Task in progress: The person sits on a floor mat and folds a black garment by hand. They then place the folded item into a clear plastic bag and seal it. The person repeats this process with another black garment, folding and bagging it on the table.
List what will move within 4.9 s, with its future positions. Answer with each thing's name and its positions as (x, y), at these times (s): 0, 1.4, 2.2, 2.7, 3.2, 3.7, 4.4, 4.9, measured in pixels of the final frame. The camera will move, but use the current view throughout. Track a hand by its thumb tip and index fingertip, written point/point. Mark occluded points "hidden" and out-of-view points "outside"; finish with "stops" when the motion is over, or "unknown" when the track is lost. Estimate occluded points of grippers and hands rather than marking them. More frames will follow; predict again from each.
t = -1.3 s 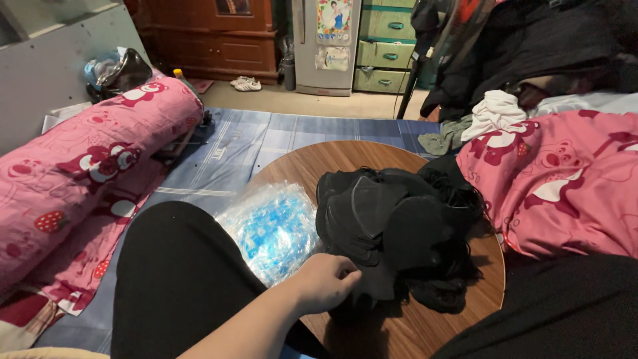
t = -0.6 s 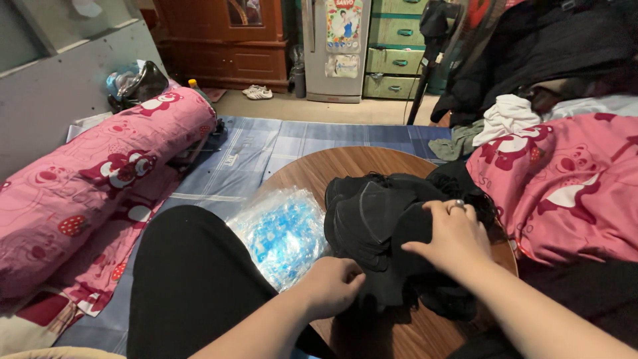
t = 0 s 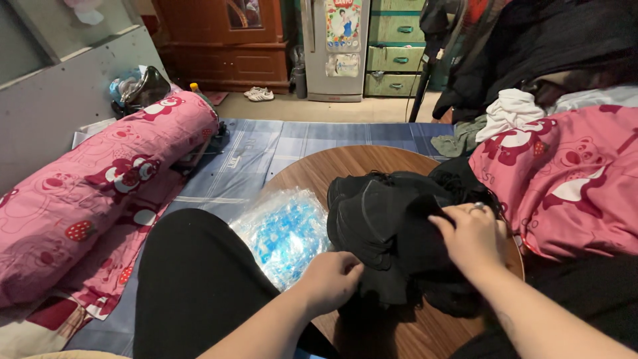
black fabric piece: (427, 235) (370, 251) (361, 260) (346, 250) hidden hidden hidden hidden
black fabric piece: hidden hidden (427, 236) (390, 242) (375, 255) (375, 256) (372, 257) (364, 250)
left hand: (361, 266)/(360, 273) (340, 223)/(353, 244) (355, 238)/(363, 247) (348, 227)/(354, 235) (347, 214)/(385, 229) (369, 235)/(380, 241) (362, 234)/(372, 242) (339, 223)/(354, 223)
right hand: (433, 219)/(442, 211) (414, 225)/(415, 230) (437, 225)/(451, 212) (404, 225)/(404, 213) (381, 235)/(382, 224) (379, 236)/(380, 226) (378, 245)/(386, 247) (403, 233)/(410, 232)

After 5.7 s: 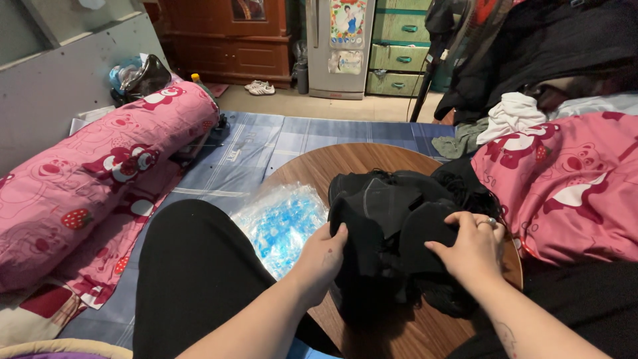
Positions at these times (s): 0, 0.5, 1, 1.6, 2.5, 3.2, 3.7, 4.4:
black fabric piece: (427, 237) (427, 238) (430, 223) (377, 251) (373, 255) (359, 248) (344, 248) (348, 248)
left hand: (344, 223)/(356, 233) (344, 224)/(355, 234) (351, 224)/(367, 227) (364, 228)/(381, 235) (365, 227)/(379, 239) (332, 214)/(347, 227) (321, 217)/(336, 227) (328, 220)/(340, 230)
right hand: (428, 245)/(450, 222) (431, 235)/(446, 228) (444, 207)/(463, 205) (376, 238)/(382, 219) (374, 243)/(377, 220) (396, 234)/(409, 251) (425, 226)/(446, 212) (429, 243)/(450, 225)

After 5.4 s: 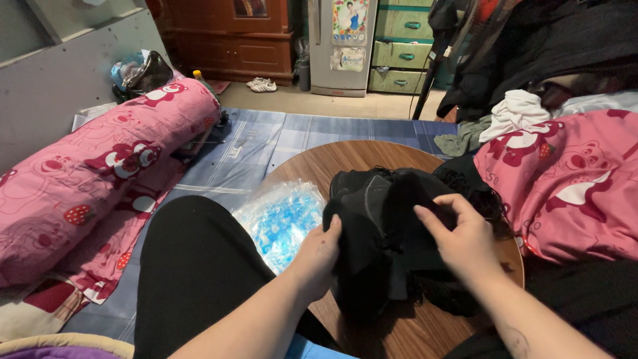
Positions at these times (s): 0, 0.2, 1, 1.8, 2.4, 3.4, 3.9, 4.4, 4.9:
black fabric piece: (417, 219) (381, 235) (374, 249) (376, 252) (370, 246) (359, 244) (361, 245) (363, 243) hidden
black fabric piece: hidden hidden hidden hidden (438, 217) (429, 236) (429, 238) (433, 224) (379, 247)
left hand: (337, 215)/(353, 227) (349, 214)/(365, 226) (337, 205)/(378, 226) (370, 233)/(379, 240) (346, 217)/(356, 230) (337, 216)/(350, 226) (341, 218)/(351, 231) (347, 215)/(362, 223) (351, 210)/(379, 231)
right hand: (420, 212)/(432, 208) (394, 222)/(399, 212) (375, 238)/(382, 226) (381, 233)/(387, 222) (393, 237)/(402, 255) (432, 244)/(450, 221) (431, 246)/(449, 233) (454, 205)/(459, 205) (385, 232)/(386, 219)

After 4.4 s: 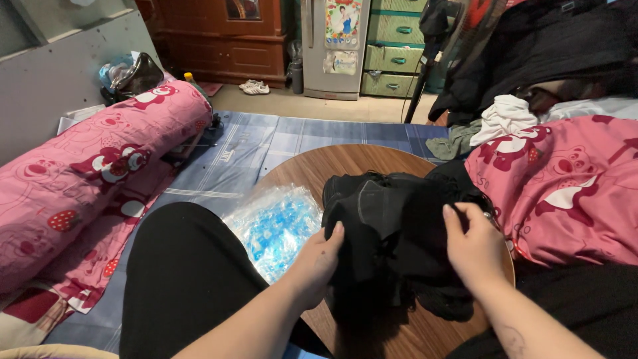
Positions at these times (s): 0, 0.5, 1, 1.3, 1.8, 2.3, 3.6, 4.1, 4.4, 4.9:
black fabric piece: (427, 229) (373, 255) (370, 254) (370, 255) (370, 256) (366, 263) (348, 253) stops
left hand: (341, 222)/(356, 229) (345, 217)/(372, 238) (336, 207)/(377, 231) (369, 232)/(377, 243) (362, 231)/(374, 241) (363, 233)/(373, 250) (335, 220)/(338, 238) (340, 222)/(341, 239) stops
right hand: (447, 211)/(452, 210) (378, 239)/(380, 225) (379, 238)/(380, 232) (378, 240)/(381, 236) (378, 237)/(383, 237) (371, 250)/(376, 234) (428, 248)/(446, 213) (432, 246)/(453, 214) (434, 244)/(445, 208) (432, 239)/(438, 215)

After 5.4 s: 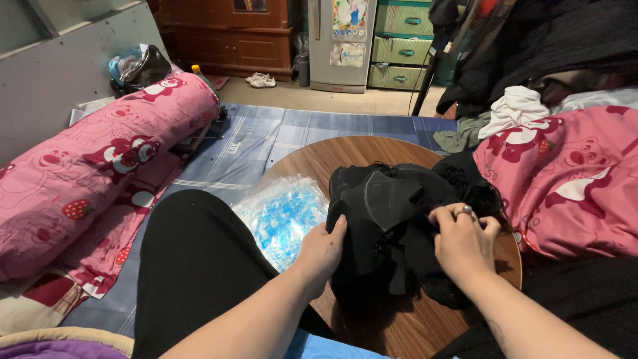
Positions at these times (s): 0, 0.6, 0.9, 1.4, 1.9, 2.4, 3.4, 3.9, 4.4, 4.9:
black fabric piece: (427, 237) (437, 220) (391, 229) (374, 246) (374, 248) (375, 252) (379, 251) (367, 236) stops
left hand: (349, 214)/(349, 232) (347, 212)/(347, 230) (354, 209)/(356, 229) (339, 200)/(373, 220) (336, 203)/(369, 224) (374, 228)/(382, 236) (380, 230)/(385, 257) (351, 212)/(363, 229) (350, 213)/(363, 225) (354, 214)/(364, 232)
right hand: (439, 236)/(434, 217) (453, 194)/(466, 190) (404, 213)/(413, 202) (379, 229)/(383, 217) (378, 232)/(382, 218) (380, 231)/(383, 222) (384, 230)/(389, 240) (420, 219)/(431, 214) (432, 239)/(448, 222) (442, 212)/(454, 210)

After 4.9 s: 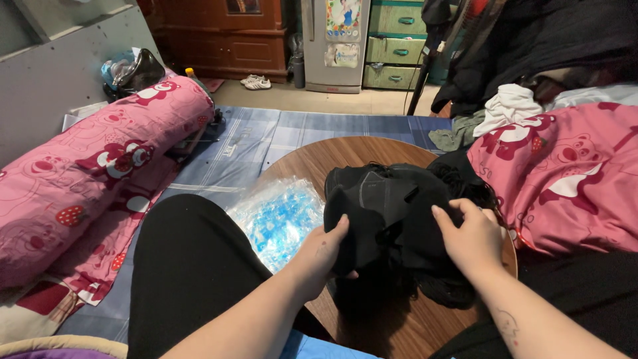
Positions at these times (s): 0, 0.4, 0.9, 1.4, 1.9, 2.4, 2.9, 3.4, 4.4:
black fabric piece: (426, 229) (424, 217) (408, 216) (374, 248) (373, 250) (373, 250) (368, 250) (375, 259) (365, 241)
left hand: (349, 214)/(358, 232) (368, 220)/(372, 239) (362, 231)/(371, 252) (347, 207)/(385, 248) (373, 230)/(382, 255) (375, 237)/(377, 257) (374, 238)/(381, 253) (379, 246)/(376, 268) (349, 215)/(357, 233)
right hand: (437, 210)/(449, 208) (439, 202)/(446, 203) (422, 201)/(424, 193) (378, 232)/(375, 208) (378, 234)/(377, 211) (378, 231)/(379, 218) (381, 230)/(375, 212) (387, 235)/(371, 212) (388, 244)/(388, 233)

